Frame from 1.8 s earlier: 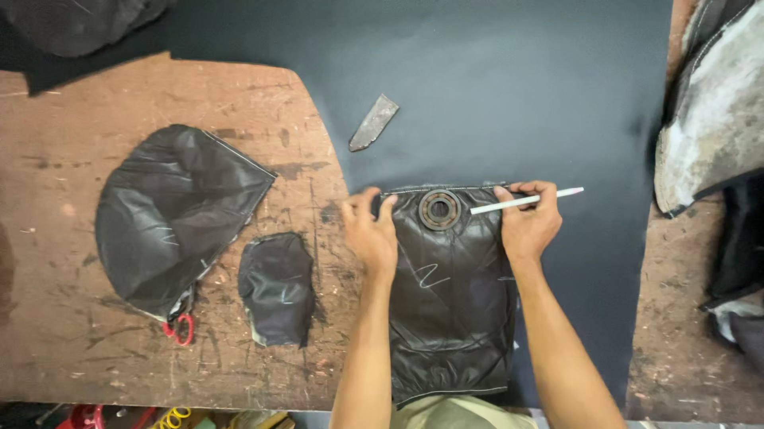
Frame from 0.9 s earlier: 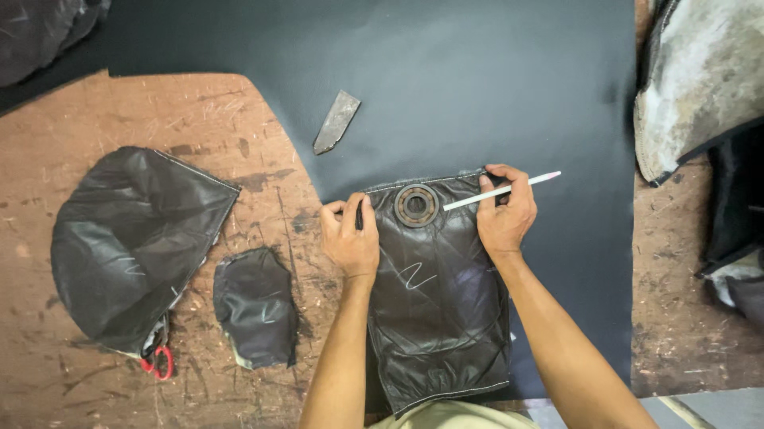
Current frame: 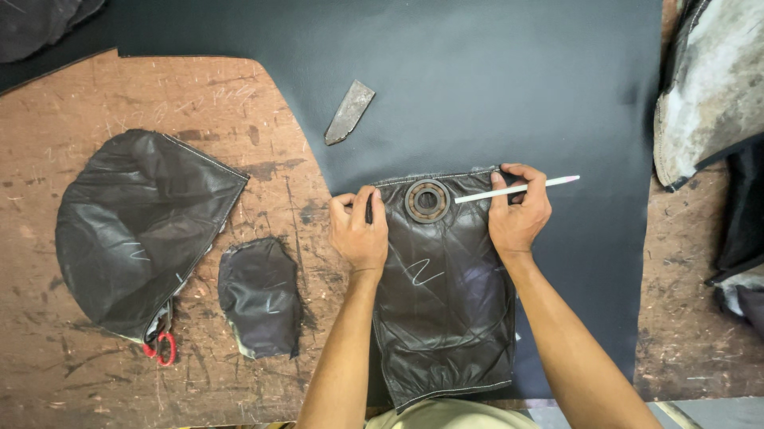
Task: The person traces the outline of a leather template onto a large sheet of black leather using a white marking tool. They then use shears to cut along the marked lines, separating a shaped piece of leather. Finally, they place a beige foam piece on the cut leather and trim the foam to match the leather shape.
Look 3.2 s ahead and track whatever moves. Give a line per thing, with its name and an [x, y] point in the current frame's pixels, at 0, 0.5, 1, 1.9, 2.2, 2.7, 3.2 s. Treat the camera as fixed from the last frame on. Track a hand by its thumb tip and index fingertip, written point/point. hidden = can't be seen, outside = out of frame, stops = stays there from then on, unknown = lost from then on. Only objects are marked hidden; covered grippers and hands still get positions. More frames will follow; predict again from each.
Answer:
white marking pen: [517, 189] [517, 189] [516, 191] [531, 387] [534, 389] stops
rectangular quilted leather template: [442, 286] [442, 286] [441, 288] [440, 270] [440, 272] stops
left hand: [377, 193]/[372, 190] [376, 194]/[371, 190] [375, 198]/[368, 191] [404, 383]/[403, 377] [403, 381]/[401, 376] [406, 388]/[384, 391] [403, 390]/[378, 398]
right hand: [495, 174]/[510, 170] [493, 174]/[509, 171] [494, 180]/[510, 175] [505, 379]/[526, 380] [506, 375]/[530, 386] stops

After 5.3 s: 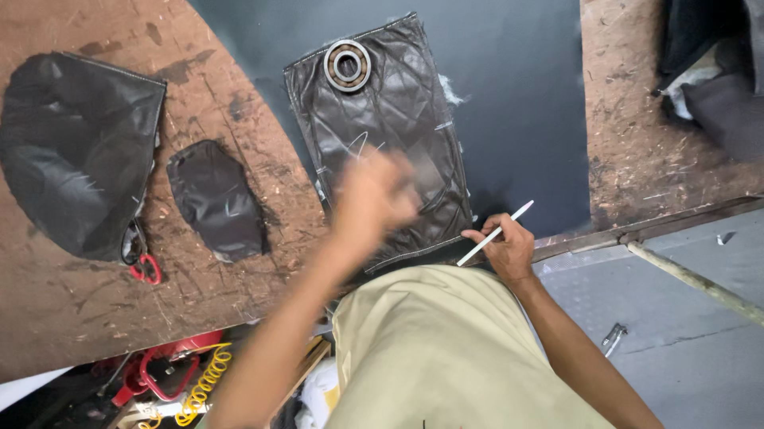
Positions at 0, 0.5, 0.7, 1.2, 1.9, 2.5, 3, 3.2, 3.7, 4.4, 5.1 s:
white marking pen: [495, 232] [496, 235] [498, 236] [496, 242] [484, 245] [483, 249] stops
rectangular quilted leather template: [382, 141] [380, 146] [380, 146] [384, 148] [382, 151] [384, 155] [383, 155] [385, 155] [382, 154] [381, 158] [388, 165]
flat pointed metal weight: [424, 170] [454, 228] [454, 228] [439, 241] stops
left hand: [396, 184]/[395, 170] [447, 251]/[447, 222] [447, 250]/[448, 222] [393, 261]/[374, 242] [370, 270]/[352, 266] [368, 273]/[348, 272] [366, 274]/[347, 273] [365, 273]/[345, 272] [364, 276]/[341, 274] [356, 274]/[350, 248] [416, 59]/[415, 20]
right hand: [466, 233]/[488, 227] [470, 236]/[486, 229] [471, 239]/[485, 229] [471, 240]/[484, 228] [469, 242]/[480, 235] [467, 247]/[478, 242] stops

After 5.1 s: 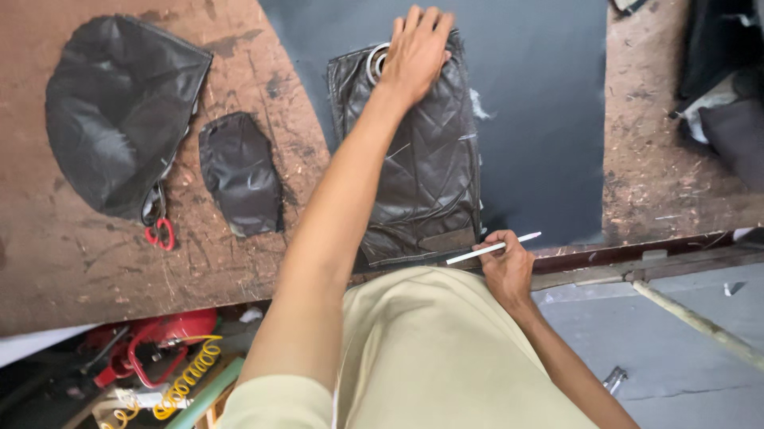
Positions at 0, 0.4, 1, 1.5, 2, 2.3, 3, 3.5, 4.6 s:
white marking pen: [493, 248] [496, 246] [498, 248] [507, 245] [507, 244] [504, 242] [512, 240] [511, 240] [543, 233]
left hand: [451, 53]/[455, 16] [462, 37]/[462, 19] [476, 30]/[475, 26] [468, 53]/[465, 23] [388, 246]/[369, 231] [383, 255]/[361, 240] [378, 251]/[361, 244] [474, 234]/[478, 193] [386, 257]/[366, 248]
right hand: [479, 245]/[489, 240] [483, 245]/[491, 241] [482, 244]/[494, 241] [492, 244]/[501, 239] [491, 243]/[499, 243] [491, 241]/[498, 244] [487, 241]/[512, 245] [484, 242]/[509, 243] [506, 225]/[518, 216]

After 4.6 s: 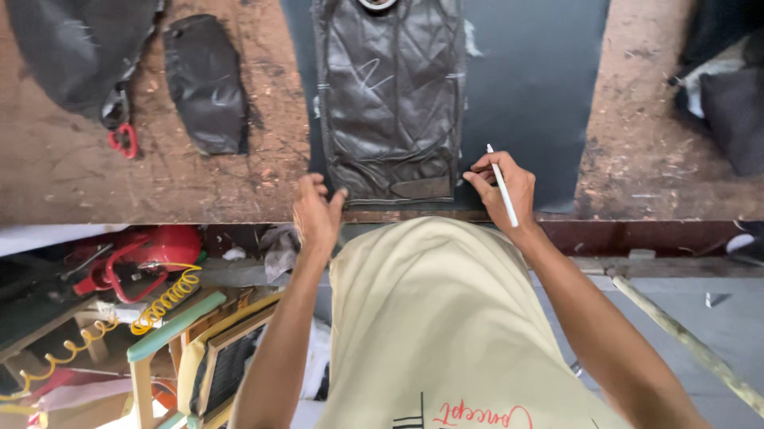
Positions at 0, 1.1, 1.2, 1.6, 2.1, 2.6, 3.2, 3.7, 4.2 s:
white marking pen: [503, 186] [452, 203] [451, 203] [444, 203] [445, 208] [453, 207] [456, 203] [445, 210] [442, 208]
rectangular quilted leather template: [389, 83] [389, 86] [389, 86] [387, 88] [389, 97] [391, 121] [395, 118] [393, 84] [389, 85]
left hand: [344, 194]/[325, 181] [343, 198]/[335, 201] [343, 198]/[336, 201] [340, 200]/[333, 202] [338, 205]/[336, 207] [344, 207]/[338, 207] [340, 208]/[335, 207] [334, 208]/[322, 208] [332, 206]/[321, 208]
right hand: [467, 173]/[480, 165] [447, 196]/[461, 184] [449, 196]/[461, 183] [447, 198]/[460, 186] [451, 203]/[461, 190] [447, 177]/[462, 169] [446, 181]/[462, 170] [444, 202]/[462, 192] [439, 201]/[458, 192]

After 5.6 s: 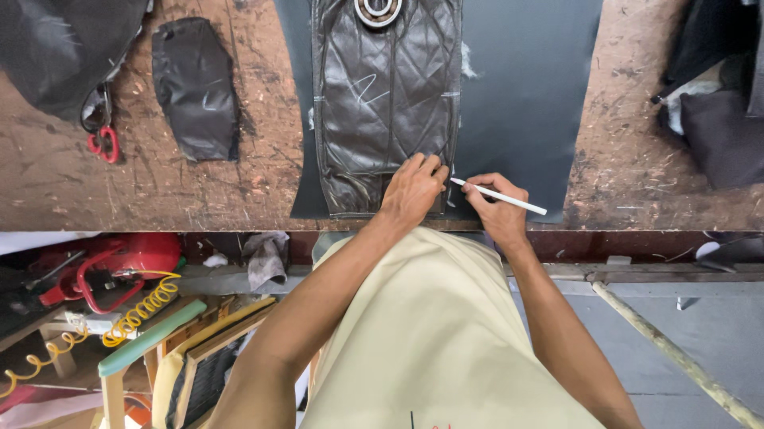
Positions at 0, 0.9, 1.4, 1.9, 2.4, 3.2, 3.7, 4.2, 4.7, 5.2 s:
white marking pen: [498, 195] [490, 223] [516, 151] [512, 146] [503, 176] [517, 94] [511, 141] [534, 57] [531, 56] [517, 65]
left hand: [443, 188]/[444, 173] [441, 189]/[443, 171] [443, 184]/[451, 142] [447, 163]/[452, 124] [447, 161]/[454, 124] [439, 156]/[454, 81] [440, 156]/[456, 80] [454, 97]/[465, 57] stops
right hand: [467, 185]/[470, 181] [464, 219]/[465, 216] [485, 143]/[486, 135] [480, 136]/[483, 131] [474, 170]/[475, 166] [486, 84]/[489, 81] [481, 136]/[482, 133] [502, 46]/[504, 43] [498, 44]/[500, 39] [488, 56]/[491, 53]

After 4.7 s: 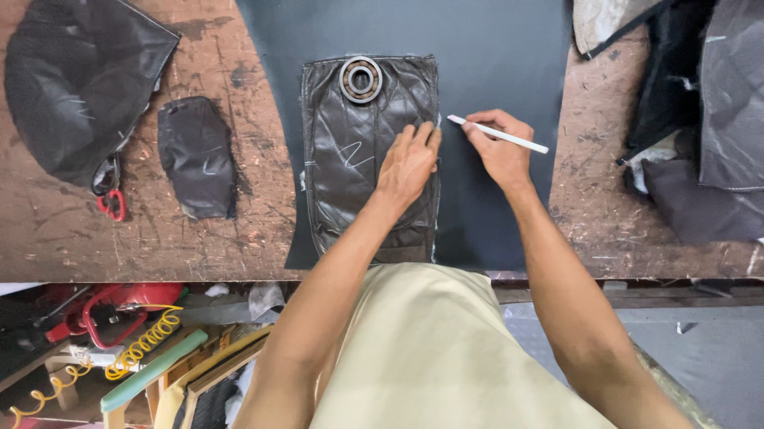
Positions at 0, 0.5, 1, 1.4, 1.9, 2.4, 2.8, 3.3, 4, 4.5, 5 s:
white marking pen: [498, 133] [486, 142] [503, 153] [498, 115] [487, 109] [495, 95] [491, 79] [482, 68] [550, 180] [448, 240] [410, 255]
left hand: [431, 164]/[436, 129] [430, 166]/[435, 130] [428, 166]/[434, 133] [428, 167]/[436, 122] [427, 168]/[433, 122] [435, 114]/[434, 86] [429, 84]/[428, 62] [428, 80]/[425, 64] [392, 168]/[391, 138] [316, 250]/[299, 238] [323, 263]/[314, 263]
right hand: [467, 123]/[470, 118] [459, 134]/[462, 130] [472, 146]/[472, 143] [466, 107]/[469, 104] [457, 103]/[460, 102] [464, 87]/[467, 82] [460, 69]/[464, 63] [453, 63]/[456, 58] [522, 158]/[519, 152] [425, 230]/[428, 217] [391, 275]/[388, 238]

